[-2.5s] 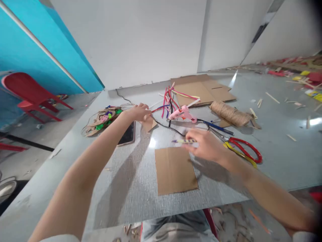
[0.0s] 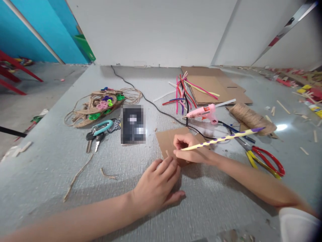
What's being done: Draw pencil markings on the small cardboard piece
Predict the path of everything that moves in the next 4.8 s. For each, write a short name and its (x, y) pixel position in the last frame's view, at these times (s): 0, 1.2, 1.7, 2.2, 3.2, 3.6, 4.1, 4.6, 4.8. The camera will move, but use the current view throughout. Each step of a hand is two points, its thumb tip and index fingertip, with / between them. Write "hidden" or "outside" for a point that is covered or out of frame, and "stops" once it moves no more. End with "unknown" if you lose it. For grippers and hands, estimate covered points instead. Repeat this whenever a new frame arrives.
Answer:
yellow pencil with purple dots: (220, 140) (199, 134) (210, 133) (210, 136) (209, 136) stops
small cardboard piece: (174, 145) (180, 149) (174, 145) stops
left hand: (186, 192)/(180, 169) (179, 182)/(180, 166) stops
right hand: (176, 153)/(181, 151) (191, 124)/(180, 131) (171, 150)/(177, 149) (174, 144)/(182, 146) (173, 149)/(182, 148) (173, 146)/(181, 146) stops

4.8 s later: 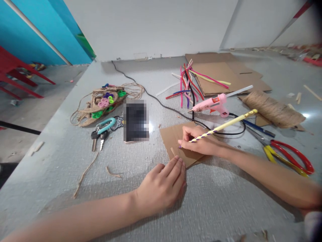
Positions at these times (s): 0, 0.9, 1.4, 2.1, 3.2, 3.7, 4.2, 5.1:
yellow pencil with purple dots: (219, 128) (220, 130) (222, 128) (224, 120) (223, 121) (225, 118) (238, 123) (223, 121)
right hand: (179, 142)/(188, 142) (180, 143)/(189, 143) (182, 142)/(191, 142) (187, 136)/(196, 137) (187, 136)/(196, 135) (191, 135)/(199, 135) (188, 128)/(195, 130) (185, 137)/(197, 139)

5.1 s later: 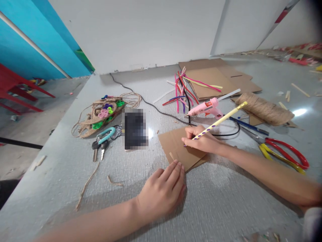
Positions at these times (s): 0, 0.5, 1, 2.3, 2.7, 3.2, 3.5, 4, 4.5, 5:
yellow pencil with purple dots: (216, 123) (216, 123) (217, 122) (212, 129) (210, 126) (209, 126) (227, 125) (229, 148) (229, 147) (234, 152)
left hand: (183, 183)/(186, 169) (184, 183)/(186, 169) (184, 183)/(186, 170) (184, 183)/(186, 170) (184, 184)/(186, 169) (184, 184)/(186, 170) (183, 184)/(186, 169) (190, 196)/(192, 180) (186, 192)/(192, 185) (185, 190)/(191, 184)
right hand: (183, 141)/(193, 142) (183, 140)/(193, 140) (186, 140)/(194, 140) (178, 144)/(187, 144) (180, 145)/(188, 145) (182, 145)/(189, 145) (181, 128)/(191, 133) (185, 149)/(191, 148) (186, 152)/(199, 156) (187, 151)/(199, 156)

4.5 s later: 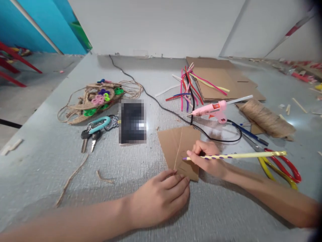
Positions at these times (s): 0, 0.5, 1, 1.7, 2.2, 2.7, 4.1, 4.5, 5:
yellow pencil with purple dots: (234, 156) (240, 162) (239, 160) (236, 159) (243, 157) (236, 152) (234, 139) (230, 139) (237, 156)
right hand: (187, 155)/(200, 161) (188, 154)/(200, 161) (189, 153)/(199, 160) (188, 155)/(199, 161) (192, 147)/(202, 154) (191, 148)/(201, 153) (197, 148)/(208, 153) (197, 152)/(207, 156) (192, 163)/(202, 164)

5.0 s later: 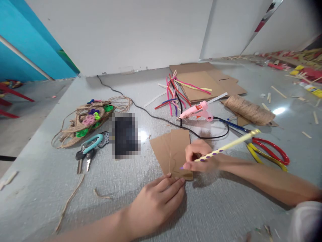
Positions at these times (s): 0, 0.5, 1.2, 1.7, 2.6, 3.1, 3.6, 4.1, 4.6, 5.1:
yellow pencil with purple dots: (221, 149) (224, 163) (195, 131) (194, 131) (197, 127) (197, 130) (197, 130) (204, 131) (201, 137) (202, 124)
small cardboard piece: (181, 153) (171, 147) stops
left hand: (179, 198)/(186, 189) (171, 185)/(168, 168) (170, 184)/(169, 167) stops
right hand: (182, 163)/(192, 162) (183, 141)/(181, 140) (165, 148)/(175, 149) (167, 149)/(177, 149) (173, 149)/(181, 147) (173, 149)/(181, 148) (173, 151)/(180, 149) (169, 139)/(178, 141) (168, 143)/(175, 145) (171, 135)/(179, 137)

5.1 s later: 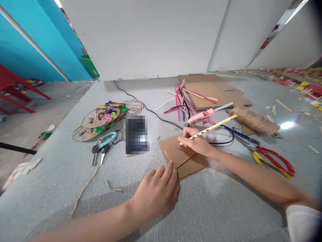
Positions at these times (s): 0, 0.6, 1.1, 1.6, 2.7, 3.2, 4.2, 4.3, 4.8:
right hand: (179, 138)/(186, 141) (180, 152)/(189, 151) (177, 146)/(186, 147) (177, 148)/(186, 147) (177, 147)/(185, 147) (180, 144)/(187, 144) stops

